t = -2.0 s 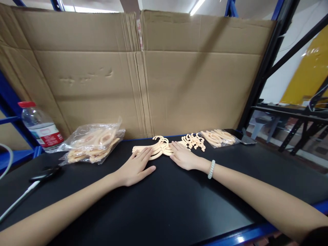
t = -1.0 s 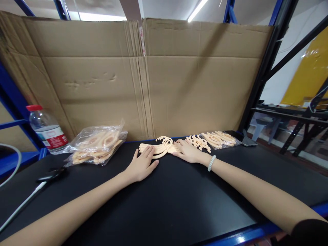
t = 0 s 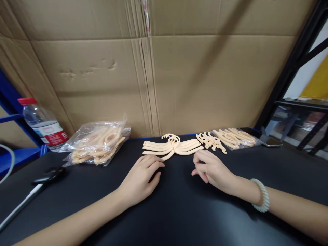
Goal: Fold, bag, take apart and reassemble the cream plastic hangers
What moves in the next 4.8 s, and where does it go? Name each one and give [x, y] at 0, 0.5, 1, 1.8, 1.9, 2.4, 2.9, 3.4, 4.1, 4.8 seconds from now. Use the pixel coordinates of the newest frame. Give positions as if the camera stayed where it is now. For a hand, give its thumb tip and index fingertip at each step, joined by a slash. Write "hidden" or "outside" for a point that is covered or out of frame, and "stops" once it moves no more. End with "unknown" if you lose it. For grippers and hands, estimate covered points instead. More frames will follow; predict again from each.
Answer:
cream plastic hanger body: [173, 151] [173, 151] [173, 151] [174, 153] [175, 153] [174, 151] [171, 147] [171, 148] [173, 151] [166, 141]
cream hanger arm piece: hidden hidden hidden [217, 133] [209, 132] [215, 126] [220, 132] [215, 143] [214, 144] [218, 138]
left hand: [158, 172]/[166, 169] [158, 171]/[166, 163] [158, 170]/[163, 159] [157, 164]/[160, 163] [156, 164]/[159, 165] [152, 161]/[155, 160] [153, 159]/[156, 159] [153, 160]/[157, 159] [153, 160]/[157, 159] [152, 158]/[156, 153]
right hand: [194, 170]/[207, 181] [207, 142]/[211, 147] [214, 139]/[214, 138] [216, 133]/[220, 134] [215, 135]/[220, 136] [213, 137]/[214, 139] [210, 143]/[215, 144] [209, 149]/[209, 152] [206, 151]/[210, 153] [212, 137]/[207, 137]

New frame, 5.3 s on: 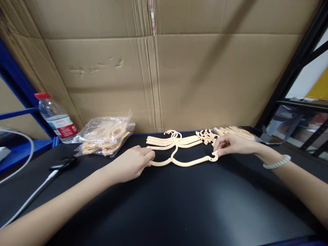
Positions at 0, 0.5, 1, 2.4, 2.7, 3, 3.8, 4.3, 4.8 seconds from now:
cream plastic hanger body: [175, 144] [175, 144] [175, 144] [175, 144] [175, 144] [175, 145] [176, 138] [177, 134] [177, 135]
cream hanger arm piece: [217, 154] [221, 162] [219, 160] stops
cream hanger arm piece: hidden hidden hidden hidden hidden hidden [220, 128] [208, 130] [221, 127]
left hand: [151, 160]/[149, 165] [151, 167]/[148, 173] [154, 153]/[150, 156] [149, 148]/[151, 145] [152, 147]/[153, 146] [153, 148]/[154, 148] [151, 143]/[148, 144] [153, 148]/[145, 150] [153, 149]/[144, 150]
right hand: [217, 155]/[216, 154] [220, 163]/[221, 162] [217, 158]/[216, 157] [218, 138]/[217, 140] [220, 145]/[218, 142] [219, 145]/[218, 145] [224, 125]/[223, 127] [216, 129]/[214, 131] [209, 139]/[210, 141]

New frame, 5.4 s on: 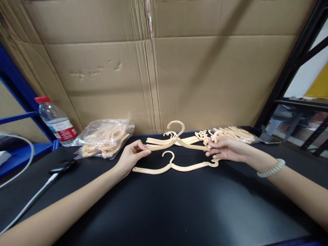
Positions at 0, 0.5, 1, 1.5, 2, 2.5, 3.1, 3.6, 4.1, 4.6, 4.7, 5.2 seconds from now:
cream plastic hanger body: [176, 139] [176, 141] [175, 137] [175, 134] [176, 134] [175, 134] [174, 153] [171, 168] [170, 170] [173, 168] stops
cream hanger arm piece: [214, 139] [217, 135] [218, 134] [221, 132] [221, 133] [221, 130] [220, 138] [218, 166] [215, 166] [215, 162] stops
left hand: [152, 151]/[143, 152] [152, 152]/[143, 152] [152, 152]/[143, 153] [153, 152]/[145, 153] [154, 152]/[145, 154] [156, 154]/[150, 155] [148, 160]/[147, 161] [141, 178]/[141, 181] [142, 179]/[143, 178] [149, 173]/[150, 170] [150, 166]/[151, 162] [147, 152]/[152, 146]
right hand: [208, 145]/[212, 146] [209, 147]/[215, 144] [208, 146]/[216, 144] [208, 146]/[215, 143] [208, 146]/[216, 143] [206, 141]/[210, 139] [217, 135]/[217, 137] [220, 167]/[220, 163] [213, 173]/[207, 162] [208, 164]/[206, 160] [206, 154]/[206, 154] [217, 136]/[213, 138]

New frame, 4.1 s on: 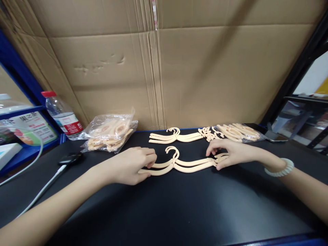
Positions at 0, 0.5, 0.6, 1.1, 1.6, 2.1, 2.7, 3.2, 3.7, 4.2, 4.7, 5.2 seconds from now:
cream plastic hanger body: [176, 139] [176, 139] [176, 139] [176, 139] [176, 139] [173, 140] [177, 130] [179, 133] [179, 135] stops
left hand: [146, 172]/[147, 171] [153, 167]/[154, 164] [154, 160]/[154, 156] [150, 147]/[155, 141] [151, 147]/[155, 142] [152, 146]/[153, 147] [153, 143]/[154, 140] [154, 146]/[158, 143] [153, 146]/[158, 143] [153, 146]/[158, 143] stops
right hand: [216, 168]/[210, 157] [211, 160]/[209, 156] [210, 150]/[209, 150] [220, 132]/[217, 134] unknown

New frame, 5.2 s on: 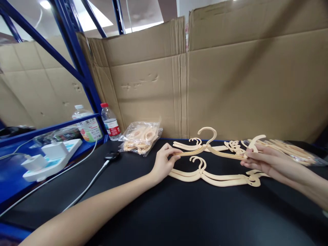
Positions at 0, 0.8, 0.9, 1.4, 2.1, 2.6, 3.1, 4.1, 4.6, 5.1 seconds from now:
cream plastic hanger body: [207, 146] [203, 141] [202, 141] [200, 142] [203, 151] [205, 179] [204, 179] [206, 174] [208, 172] [208, 172]
cream hanger arm piece: [253, 143] [257, 142] [256, 142] [262, 144] [269, 149] [266, 176] [262, 181] [262, 179] [261, 175] [261, 175]
left hand: [178, 155]/[183, 153] [181, 155]/[185, 152] [183, 157]/[185, 154] [182, 158]/[184, 158] [177, 163]/[179, 163] [171, 178]/[171, 178] [172, 177]/[173, 176] [173, 172]/[172, 173] [178, 161]/[180, 158] [176, 153]/[179, 145]
right hand: [244, 153]/[248, 154] [245, 151]/[251, 150] [244, 152]/[248, 150] [243, 153]/[246, 149] [262, 147]/[256, 148] [262, 176]/[263, 177] [258, 181]/[259, 181] [258, 180]/[263, 177] [257, 157]/[255, 158] [250, 158]/[246, 159]

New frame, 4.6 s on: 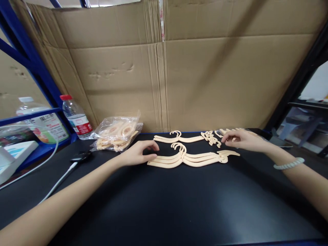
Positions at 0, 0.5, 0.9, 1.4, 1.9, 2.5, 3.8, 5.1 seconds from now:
cream plastic hanger body: [178, 139] [178, 139] [175, 141] [174, 137] [172, 124] [176, 134] [181, 140] [182, 163]
cream hanger arm piece: hidden hidden hidden [227, 134] [219, 125] [229, 127] [220, 137] [231, 151]
left hand: [156, 155]/[159, 152] [155, 148]/[159, 139] [156, 147]/[158, 146] [156, 144]/[156, 145] [156, 143]/[156, 144] [158, 148]/[158, 148] [158, 149]/[160, 149] [149, 169]/[150, 174]
right hand: [225, 144]/[224, 145] [220, 145]/[217, 147] [217, 144]/[211, 146] [224, 128]/[222, 131] [224, 127]/[221, 128] [216, 136]/[217, 136] [210, 144]/[216, 144] [231, 151]/[226, 151]

